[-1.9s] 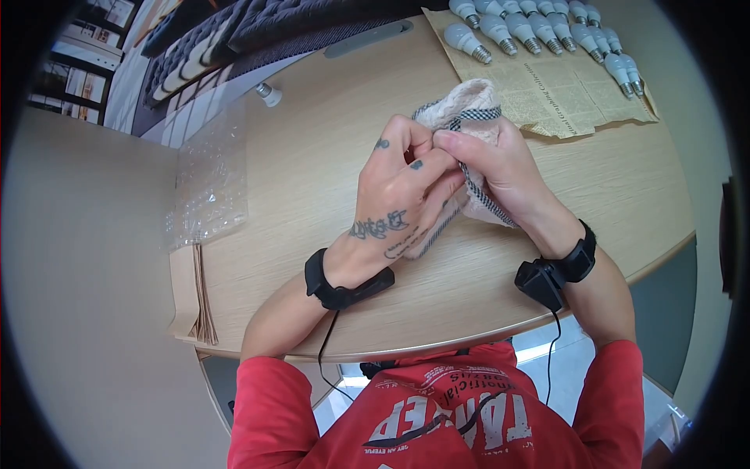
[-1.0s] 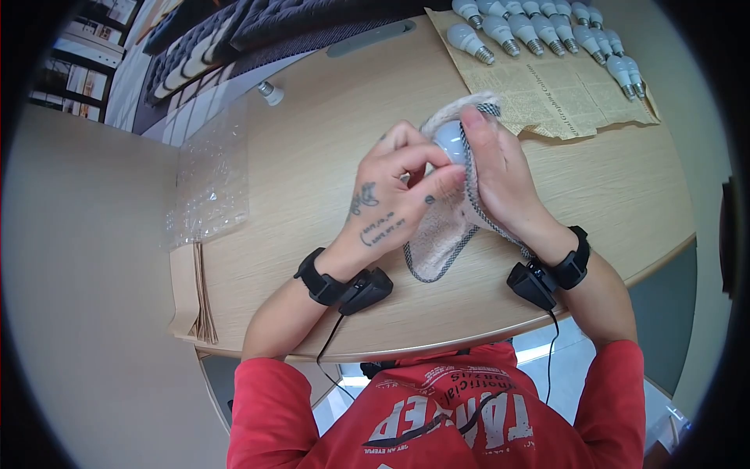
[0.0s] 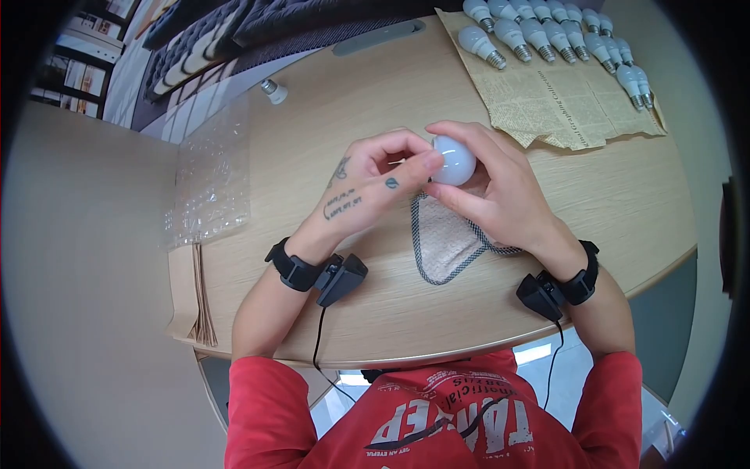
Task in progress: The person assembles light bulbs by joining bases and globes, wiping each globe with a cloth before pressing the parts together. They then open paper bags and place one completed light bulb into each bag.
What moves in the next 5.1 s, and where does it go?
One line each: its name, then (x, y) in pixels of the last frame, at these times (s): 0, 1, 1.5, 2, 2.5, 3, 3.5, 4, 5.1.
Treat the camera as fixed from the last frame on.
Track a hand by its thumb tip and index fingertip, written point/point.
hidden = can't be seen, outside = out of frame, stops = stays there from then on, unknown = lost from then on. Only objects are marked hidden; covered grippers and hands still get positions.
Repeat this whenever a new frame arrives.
pale cloth with checkered trim: (451, 234) (451, 234) (451, 234) (451, 234) (451, 234) (451, 234) (451, 234) (451, 234) (543, 221)
white bulb globe: (451, 161) (494, 140) (493, 136) (503, 151) (499, 158) (489, 165) (582, 43) (611, 76) (599, 72)
white bulb base with metal screw: (273, 90) (277, 88) (373, 90) (459, 142) (466, 158) (457, 168) (559, 41) hidden hidden
left hand: (432, 156)/(431, 162) (278, 83)/(268, 83) (363, 88)/(359, 89) (432, 128)/(423, 129) (447, 142)/(434, 142) (424, 143)/(422, 142) (407, 185)/(401, 160) (379, 227)/(371, 195) (521, 249)/(509, 213)
right hand: (433, 194)/(436, 132) (449, 168)/(453, 128) (460, 158)/(468, 116) (461, 176)/(464, 114) (449, 185)/(458, 121) (447, 191)/(460, 117) (566, 64)/(575, 28) (614, 90)/(621, 70) (572, 119)/(567, 103)

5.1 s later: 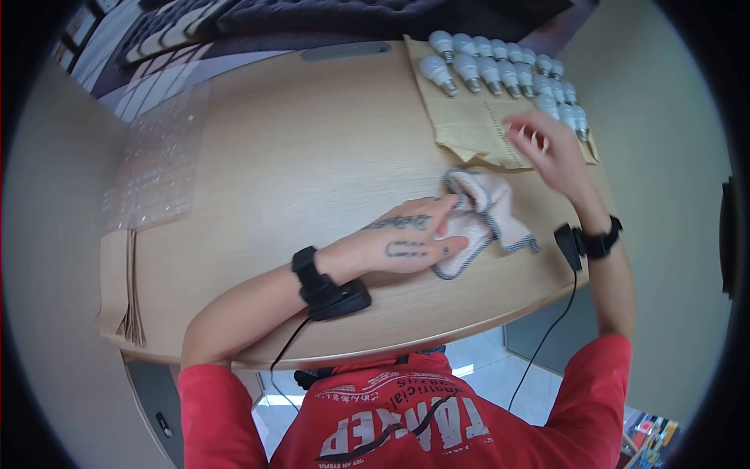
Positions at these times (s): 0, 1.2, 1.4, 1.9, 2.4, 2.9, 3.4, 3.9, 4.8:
pale cloth with checkered trim: (483, 218) (480, 241) stops
brown paper bag: (114, 285) (109, 286) (112, 281) (90, 274) (205, 149) (311, 117) (345, 142) (391, 157) (395, 179)
left hand: (464, 241)/(451, 213) (105, 339)/(102, 320) (105, 328)/(103, 316) (61, 300)/(62, 291) (89, 161)/(99, 144) (196, 114)/(216, 103) (253, 118)/(268, 129) (307, 144)/(303, 158) (307, 154)/(312, 119)
right hand: (514, 138)/(511, 125) (452, 189)/(436, 177) (438, 199)/(419, 186) (428, 203)/(416, 190) (384, 172)/(376, 160) (421, 128)/(413, 117) (387, 142)/(370, 130) (413, 184)/(397, 166) (408, 189)/(393, 169)

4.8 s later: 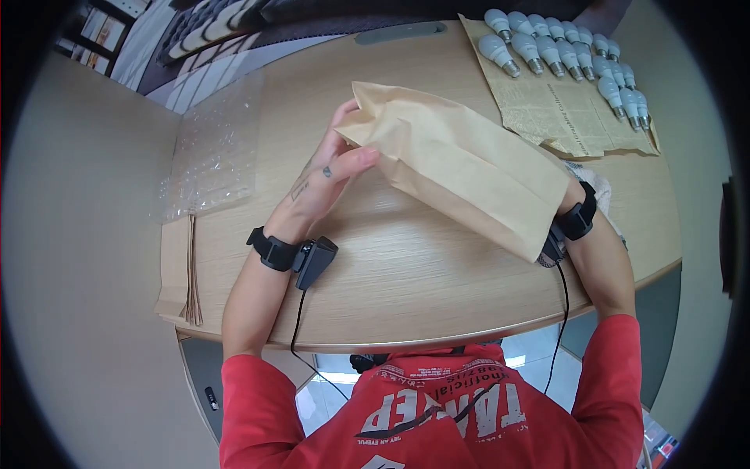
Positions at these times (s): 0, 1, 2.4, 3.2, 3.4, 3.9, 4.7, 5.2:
brown paper bag: (459, 166) (439, 145) (383, 109) (418, 131) (433, 155) (416, 147) (428, 145) (425, 145)
white light bulb: (497, 53) (497, 53) (497, 53) (497, 53) (497, 53) (494, 49) (497, 60) (443, 99)
left hand: (364, 142)/(370, 104) (328, 108)/(334, 111) (287, 104)/(300, 102) (356, 100)/(374, 76) (414, 110)/(477, 93) (419, 100)/(432, 98) (429, 91)/(438, 93) (432, 87)/(440, 88)
right hand: (473, 178)/(457, 156) (464, 153)/(450, 133) (521, 77)/(519, 68) (481, 88)/(456, 90) (492, 115)/(449, 98) (514, 72)/(498, 55) (514, 69)/(518, 65) (469, 92)/(464, 85)

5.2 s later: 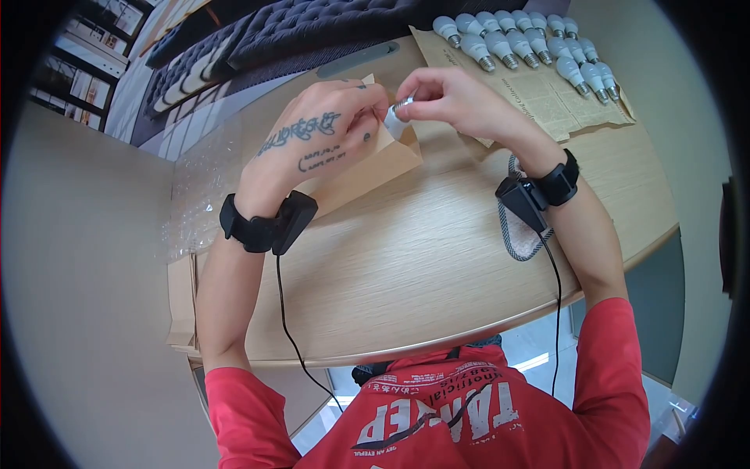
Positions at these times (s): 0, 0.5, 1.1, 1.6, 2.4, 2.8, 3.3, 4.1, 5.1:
white light bulb: (476, 49) (476, 49) (476, 49) (471, 55) (451, 63) (419, 111) hidden hidden hidden
white light bulb: (500, 47) (500, 47) (500, 47) (500, 47) (500, 47) (500, 47) (500, 47) (499, 46) (455, 55)
right hand: (406, 109)/(404, 103) (418, 93)/(409, 82) (481, 82)/(477, 61) (481, 78)/(474, 63) (464, 58)/(457, 47) (422, 94)/(415, 86) (396, 123)/(375, 113) (496, 79)/(500, 59) (467, 41)/(470, 34)

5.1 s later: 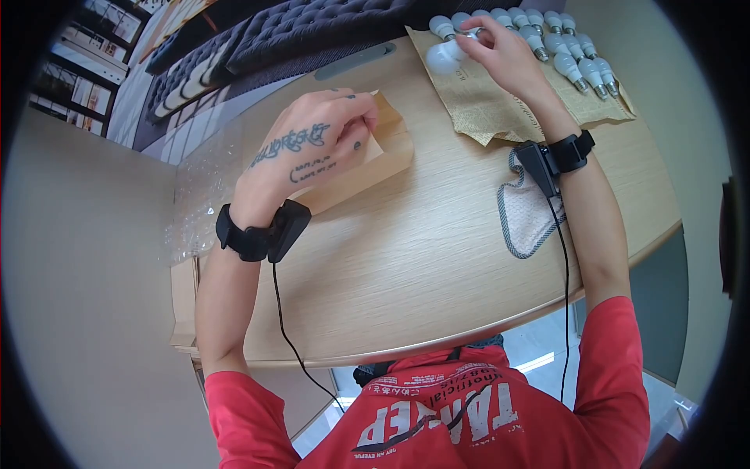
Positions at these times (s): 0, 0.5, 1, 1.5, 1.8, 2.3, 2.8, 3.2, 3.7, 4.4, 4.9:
brown paper bag: (366, 166) (358, 170) (354, 160) (265, 171) (229, 209) (289, 216) (292, 180) (288, 154) (279, 133) (288, 111) (279, 114)
white light bulb: (449, 54) (392, 134) hidden hidden hidden hidden hidden hidden hidden hidden hidden
left hand: (351, 123)/(360, 124) (357, 124)/(364, 124) (341, 107)/(351, 106) (191, 159)/(202, 151) (178, 174)/(189, 166) (266, 246)/(242, 217) (326, 216)/(284, 172) (289, 171)/(276, 166) (286, 169)/(264, 138) (277, 156)/(278, 153) (305, 164)/(295, 159)
right hand: (461, 40)/(463, 32) (397, 123)/(400, 117) (400, 91)/(384, 78) (389, 127)/(376, 117) (289, 183)/(282, 159) (365, 198)/(369, 170) (334, 113)/(353, 126) (295, 89)/(323, 95) (292, 62)/(311, 72) (343, 132)/(344, 93) (313, 143)/(323, 97)

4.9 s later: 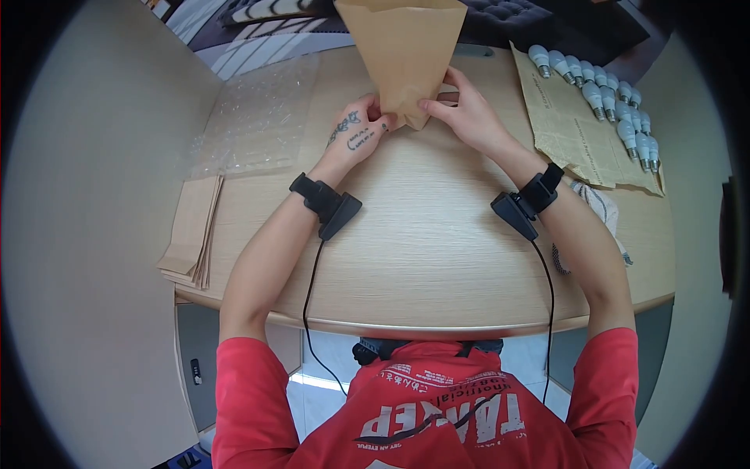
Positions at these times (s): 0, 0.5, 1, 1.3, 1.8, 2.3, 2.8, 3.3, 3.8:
brown paper bag: (404, 61) (394, 56) (389, 46) (365, 35) (316, 30) (312, 34) (319, 45) stops
brown paper bag: (190, 229) (190, 229) (190, 229) (190, 229) (190, 229) (190, 229) (190, 229) (188, 224) (217, 181)
left hand: (398, 120)/(384, 112) (395, 109)/(362, 64) (375, 101)/(360, 65) (365, 88)/(342, 62) (332, 90)/(305, 59) (269, 110)/(269, 94) (163, 252)/(169, 236) (161, 255)/(163, 247) (154, 190)/(158, 183)
right hand: (421, 103)/(438, 67) (415, 113)/(429, 62) (399, 101)/(406, 59) (379, 95)/(389, 60) (335, 84)/(346, 56) (331, 80)/(341, 56) (374, 89)/(388, 58) (406, 95)/(409, 68) (445, 134)/(436, 120)

